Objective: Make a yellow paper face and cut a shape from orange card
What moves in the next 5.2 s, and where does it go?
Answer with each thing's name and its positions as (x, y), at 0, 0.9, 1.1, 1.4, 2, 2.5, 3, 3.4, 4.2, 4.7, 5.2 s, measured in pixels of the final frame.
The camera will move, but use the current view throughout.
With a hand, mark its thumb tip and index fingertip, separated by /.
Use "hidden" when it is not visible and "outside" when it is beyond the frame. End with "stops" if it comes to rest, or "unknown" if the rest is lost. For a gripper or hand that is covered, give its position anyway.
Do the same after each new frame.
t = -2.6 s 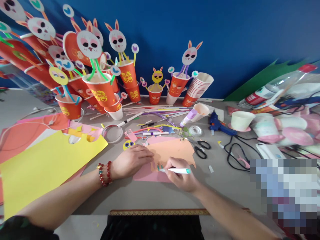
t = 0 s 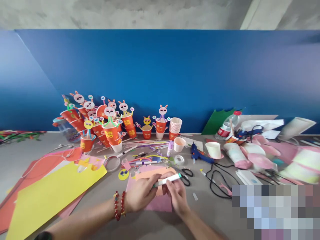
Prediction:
white marker with teal end: (169, 179) (159, 180) (154, 174) (146, 165) (133, 152) stops
orange card: (155, 174) (155, 174) (155, 174) (154, 183) (153, 180) (153, 173) (145, 172) (143, 161) (137, 156) (139, 144) (144, 147)
black-handled scissors: (183, 175) (183, 175) (183, 175) (183, 175) (183, 175) (183, 175) (183, 175) (185, 177) (190, 187) (154, 179) (156, 182)
left hand: (154, 189)/(163, 180) (155, 180)/(155, 179) (139, 157)/(139, 157) (137, 153)/(139, 152) (141, 175)/(143, 174) (140, 165)/(142, 168) (137, 176)/(138, 185) (136, 167)/(138, 171) (134, 163)/(137, 165) (137, 156)/(140, 162) (140, 160)/(145, 167)
right hand: (167, 178)/(163, 181) (162, 172)/(162, 184) (162, 172)/(161, 169) (168, 170)/(165, 170) (161, 196)/(156, 186) (164, 186)/(163, 185) (158, 190)/(154, 185) (186, 179)/(185, 174) (190, 185)/(187, 189) (154, 181)/(153, 186) (155, 182)/(155, 187)

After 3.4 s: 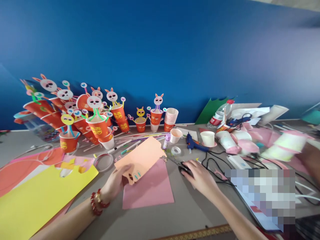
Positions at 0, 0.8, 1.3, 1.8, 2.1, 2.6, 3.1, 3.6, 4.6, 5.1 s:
orange card: (141, 159) (126, 151) (128, 137) (136, 136) stops
black-handled scissors: (183, 167) (190, 178) (153, 175) stops
left hand: (133, 164)/(135, 168) (130, 162)/(134, 162) (133, 153)/(138, 159) (137, 157)/(143, 164) (138, 158)/(143, 164) (137, 158)/(143, 165) (136, 158)/(142, 165) (136, 157)/(142, 164) (136, 156)/(142, 165) (137, 155)/(143, 167)
right hand: (185, 169)/(183, 165) (193, 178)/(187, 180) (156, 179)/(154, 183) (156, 180)/(155, 183) (156, 180)/(155, 183) (156, 179)/(155, 183) (156, 179)/(155, 184) (155, 178)/(155, 184) (155, 179)/(157, 184) (155, 179)/(159, 186)

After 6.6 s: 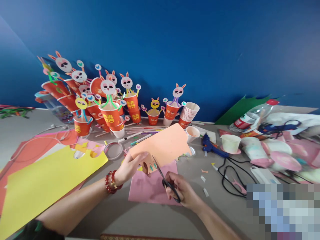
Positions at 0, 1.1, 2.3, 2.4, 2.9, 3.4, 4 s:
orange card: (161, 147) (162, 150) (165, 150) (167, 150) (164, 152) (159, 148) (162, 152)
black-handled scissors: (165, 180) (164, 181) (165, 180) (166, 178) (163, 183) (162, 188) (162, 188)
left hand: (149, 152)/(151, 166) (150, 153)/(151, 168) (152, 153)/(150, 160) (152, 155)/(150, 160) (146, 158)/(145, 169) (143, 158)/(143, 170) (143, 159)/(146, 167)
right hand: (164, 187)/(170, 187) (162, 190)/(169, 189) (162, 187)/(170, 187) (162, 186)/(171, 186) (159, 191)/(169, 190) (165, 198)/(168, 194) (162, 197)/(167, 195)

